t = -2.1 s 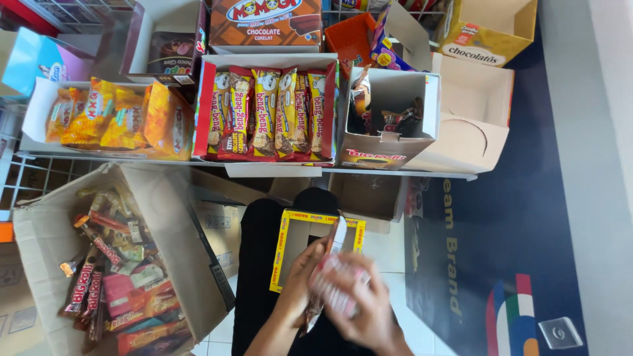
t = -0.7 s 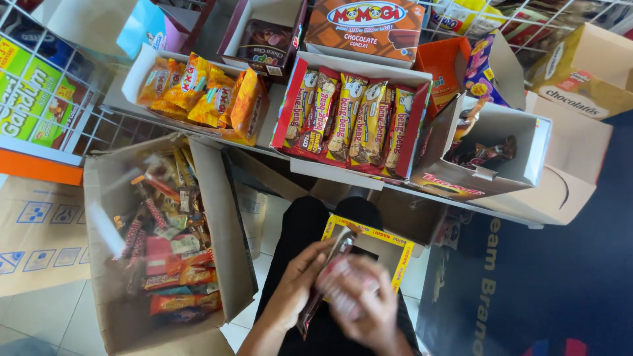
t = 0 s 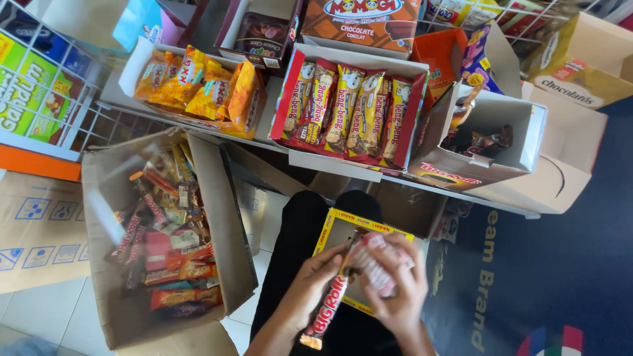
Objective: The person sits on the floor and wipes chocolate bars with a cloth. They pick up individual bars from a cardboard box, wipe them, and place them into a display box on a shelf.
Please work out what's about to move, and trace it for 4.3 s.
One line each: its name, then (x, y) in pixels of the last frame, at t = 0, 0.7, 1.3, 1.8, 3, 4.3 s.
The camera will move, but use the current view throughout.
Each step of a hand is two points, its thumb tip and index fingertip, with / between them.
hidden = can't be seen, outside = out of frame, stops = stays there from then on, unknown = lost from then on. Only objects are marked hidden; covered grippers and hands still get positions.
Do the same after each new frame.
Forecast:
red and white checked cloth: (378, 263) (362, 291) (436, 304) (431, 304) (429, 305) (339, 289)
Big Rolls chocolate bar: (331, 295) (326, 276) (483, 122) (510, 123) (508, 115) hidden
left hand: (335, 256)/(349, 243) (317, 246)/(332, 233) (464, 122)/(446, 73) (511, 130)/(540, 89) (522, 76)/(526, 76) (195, 237)/(191, 238)
right hand: (358, 279)/(367, 252) (349, 303)/(355, 275) (417, 310)/(433, 283) (413, 312)/(428, 285) (409, 314)/(424, 287) (329, 299)/(329, 274)

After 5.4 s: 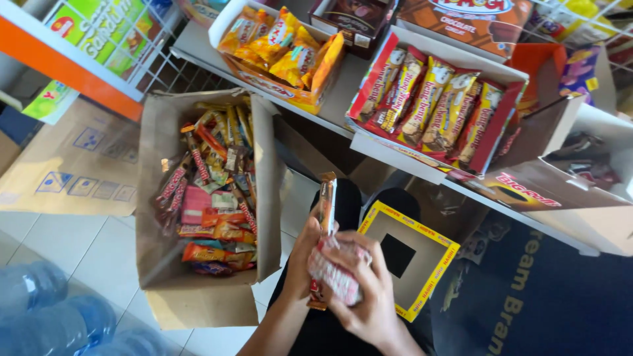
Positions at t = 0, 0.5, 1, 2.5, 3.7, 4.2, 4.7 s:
red and white checked cloth: (336, 270) (403, 250) (415, 250) (363, 292) (349, 295) (344, 305) (357, 296)
Big Rolls chocolate bar: (323, 237) (363, 276) (367, 281) (360, 257) (360, 263) (357, 261) (363, 255)
left hand: (311, 226)/(332, 204) (365, 249)/(387, 228) (376, 255)/(390, 229) (355, 234)/(367, 217) (359, 242)/(373, 231) (356, 245)/(370, 229) (360, 245)/(377, 230)
right hand: (329, 289)/(332, 253) (380, 261)/(399, 233) (386, 266)/(404, 237) (354, 305)/(356, 280) (341, 311)/(342, 282) (334, 319)/(339, 292) (348, 311)/(350, 281)

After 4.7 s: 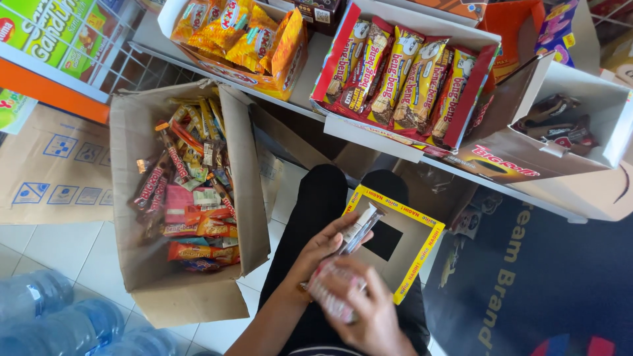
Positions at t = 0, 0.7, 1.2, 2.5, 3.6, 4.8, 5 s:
red and white checked cloth: (336, 291) (378, 250) (379, 247) (393, 248) (396, 278) (408, 272) (407, 272)
Big Rolls chocolate bar: (344, 247) (336, 266) (334, 266) (348, 263) (361, 123) (547, 94) (559, 97)
left hand: (339, 238)/(358, 220) (343, 251)/(353, 236) (350, 274)/(346, 230) (341, 263)/(350, 224) (367, 142)/(368, 95) (566, 89)/(599, 45) (568, 80)/(591, 65)
right hand: (329, 306)/(328, 277) (363, 262)/(370, 235) (363, 259)/(370, 231) (370, 272)/(376, 238) (379, 289)/(389, 260) (392, 282)/(401, 254) (392, 282)/(402, 254)

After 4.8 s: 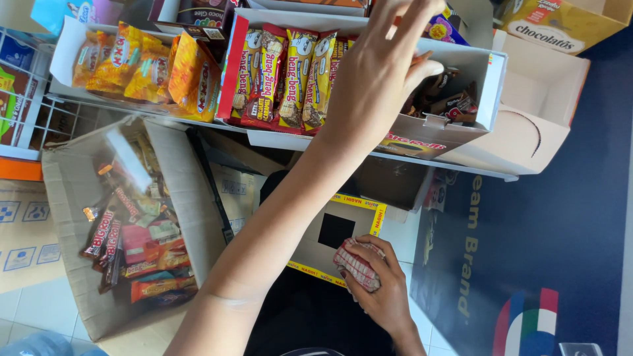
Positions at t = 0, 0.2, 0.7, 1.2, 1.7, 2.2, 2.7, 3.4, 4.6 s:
red and white checked cloth: (358, 263) (358, 264) (360, 264) (366, 268) (376, 244) (340, 262) (324, 260) (301, 272) (323, 240)
Big Rolls chocolate bar: (419, 71) (433, 71) (426, 72) hidden hidden hidden hidden hidden hidden
Big Rolls chocolate bar: (100, 230) (100, 230) (100, 230) (100, 230) (100, 230) (100, 230) (97, 229) (22, 295) (262, 256)
yellow-edged square box: (336, 236) (336, 236) (336, 236) (336, 236) (331, 235) (279, 264) stops
left hand: (438, 62)/(442, 18) (438, 54)/(447, 37) (433, 32)/(433, 32) (439, 78)/(443, 52) (287, 241)/(271, 213) (228, 273)/(214, 256) (89, 243)/(86, 234) (3, 337)/outside (222, 287)/(232, 264)
right hand: (346, 277)/(348, 247) (346, 277)/(349, 247) (347, 276)/(349, 247) (353, 279)/(356, 251) (368, 245)/(373, 222) (333, 263)/(332, 241) (318, 268)/(315, 249) (295, 281)/(287, 252) (320, 236)/(321, 205)

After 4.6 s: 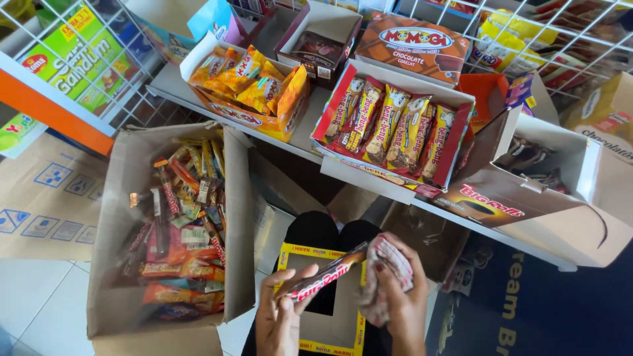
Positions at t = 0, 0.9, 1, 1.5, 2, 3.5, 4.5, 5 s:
red and white checked cloth: (384, 277) (330, 331) (331, 328) (339, 324) (333, 334) (456, 307) (478, 325) (460, 320)
Big Rolls chocolate bar: (322, 276) (296, 283) (304, 286) (320, 286) (317, 274) (364, 147) (511, 147) hidden
left hand: (283, 294)/(293, 275) (280, 255)/(292, 247) (289, 262)/(294, 256) (319, 264)/(314, 255) (305, 257)/(312, 247) (329, 151)/(349, 129) (523, 143)/(543, 109) (551, 142)/(543, 139)
right hand: (382, 272)/(388, 243) (318, 349)/(317, 316) (321, 347)/(323, 311) (328, 340)/(335, 307) (321, 352)/(326, 315) (441, 312)/(457, 285) (462, 326)/(485, 301) unknown

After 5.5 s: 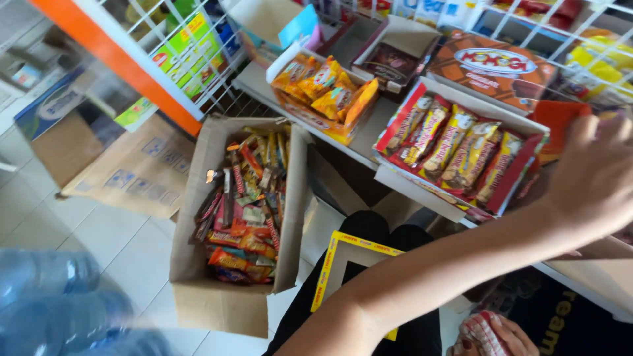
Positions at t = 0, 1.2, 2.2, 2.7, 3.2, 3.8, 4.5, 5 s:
red and white checked cloth: (483, 335) (396, 291) (372, 287) (380, 221) (397, 230) (371, 263) (346, 292) (343, 311)
Big Rolls chocolate bar: (228, 196) (228, 196) (286, 213) (350, 263) (353, 257) (353, 257) (345, 265) (329, 272)
right hand: (469, 336)/(486, 318) (386, 296)/(398, 269) (368, 305)/(365, 271) (364, 235)/(374, 207) (370, 243)/(388, 219) (360, 270)/(369, 244) (338, 308)/(338, 276) (333, 322)/(332, 294)

